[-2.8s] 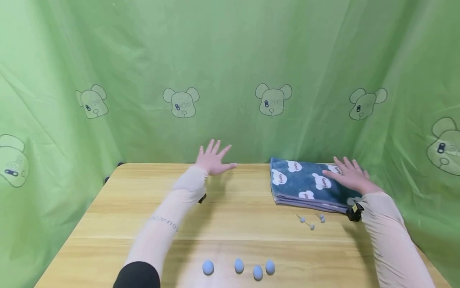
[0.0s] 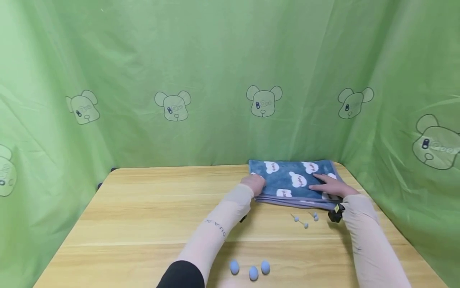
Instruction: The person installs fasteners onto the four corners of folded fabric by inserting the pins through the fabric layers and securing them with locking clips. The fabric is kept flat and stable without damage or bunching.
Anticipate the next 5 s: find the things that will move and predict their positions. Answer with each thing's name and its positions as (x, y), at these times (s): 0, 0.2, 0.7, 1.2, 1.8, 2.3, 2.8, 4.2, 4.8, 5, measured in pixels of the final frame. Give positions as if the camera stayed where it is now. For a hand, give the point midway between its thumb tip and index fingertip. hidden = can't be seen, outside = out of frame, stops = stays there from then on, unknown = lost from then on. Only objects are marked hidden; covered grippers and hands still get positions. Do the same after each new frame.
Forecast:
folded blue bear-print blanket: (295, 183) (287, 182) (269, 182) (249, 184) (232, 188) (229, 195) stops
left hand: (273, 185) (264, 185) (242, 185) (223, 189) (205, 197) (201, 206) (205, 201) (256, 215) (255, 205) (254, 201)
right hand: (321, 180) (315, 179) (298, 182) (279, 186) (264, 193) (263, 203) (268, 198) (307, 219) (304, 217) (302, 214)

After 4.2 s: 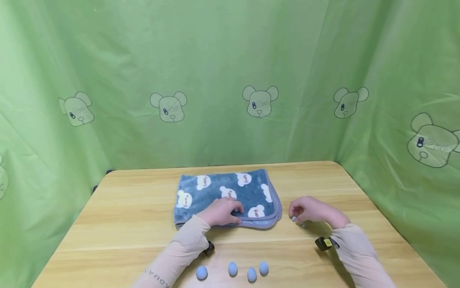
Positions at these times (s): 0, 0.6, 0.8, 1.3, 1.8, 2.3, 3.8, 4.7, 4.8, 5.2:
blue-headed fastener pin: (294, 218) (292, 217) (290, 213) (266, 210) (258, 204) (254, 202) hidden hidden hidden hidden
left hand: (254, 216) (252, 206) (251, 202) (252, 200) (254, 197) (256, 198) (257, 202) (276, 240) (279, 249) (282, 273)
right hand: (304, 219) (302, 217) (299, 213) (277, 210) (268, 204) (264, 200) (264, 193) stops

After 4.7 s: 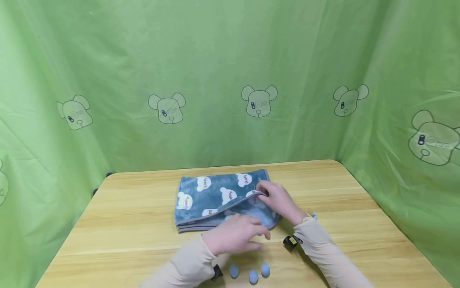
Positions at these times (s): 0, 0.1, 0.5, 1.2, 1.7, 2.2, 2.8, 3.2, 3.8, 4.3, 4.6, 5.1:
blue oval locking clip: (265, 270) (265, 270) (267, 271) (269, 271) (265, 238) (256, 190) (245, 172) (249, 176) (252, 178) (253, 179) (253, 180) (253, 184)
left hand: (277, 241) (281, 250) (283, 274) (282, 271) (281, 240) (272, 188) (262, 171) (265, 175) (267, 177) (268, 178) (267, 180) (267, 183)

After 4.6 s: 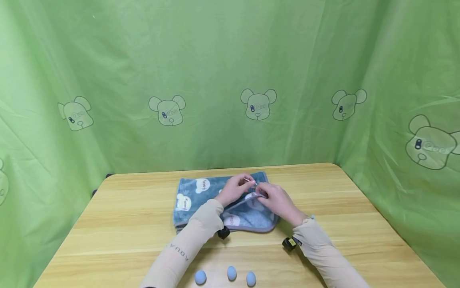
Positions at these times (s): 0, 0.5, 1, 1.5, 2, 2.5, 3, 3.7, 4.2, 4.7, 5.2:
left hand: (266, 182) (266, 185) (264, 184) (263, 194) (262, 193) (245, 180) (228, 183) (229, 177) (256, 201) (263, 226) (264, 224)
right hand: (267, 195) (267, 195) (267, 195) (267, 195) (267, 194) (281, 178) (295, 172) (320, 183) (322, 211) (320, 218) (318, 218)

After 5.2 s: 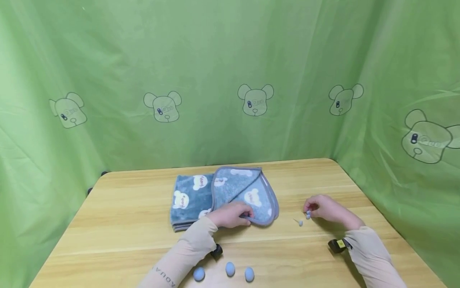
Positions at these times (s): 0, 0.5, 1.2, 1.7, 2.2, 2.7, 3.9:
blue-headed fastener pin: (308, 212) (305, 204) (263, 198) (251, 194) (249, 194) (250, 194) hidden
left hand: (262, 220) (261, 207) (252, 187) (252, 186) (254, 188) (258, 192) (260, 194)
right hand: (316, 213) (313, 203) (273, 197) (261, 193) (259, 192) (262, 190) (262, 189)

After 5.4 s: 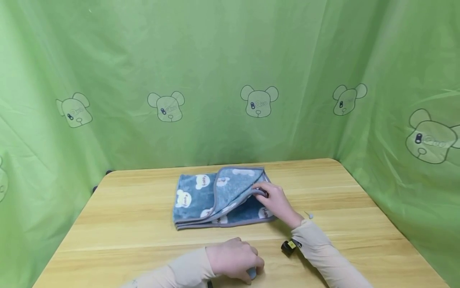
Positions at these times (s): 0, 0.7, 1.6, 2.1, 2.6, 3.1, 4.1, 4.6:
blue oval locking clip: (252, 273) (254, 257) (250, 188) (239, 174) (245, 181) (247, 183) stops
left hand: (266, 276) (268, 260) (263, 186) (255, 174) (258, 178) (259, 179) (259, 179) (260, 182)

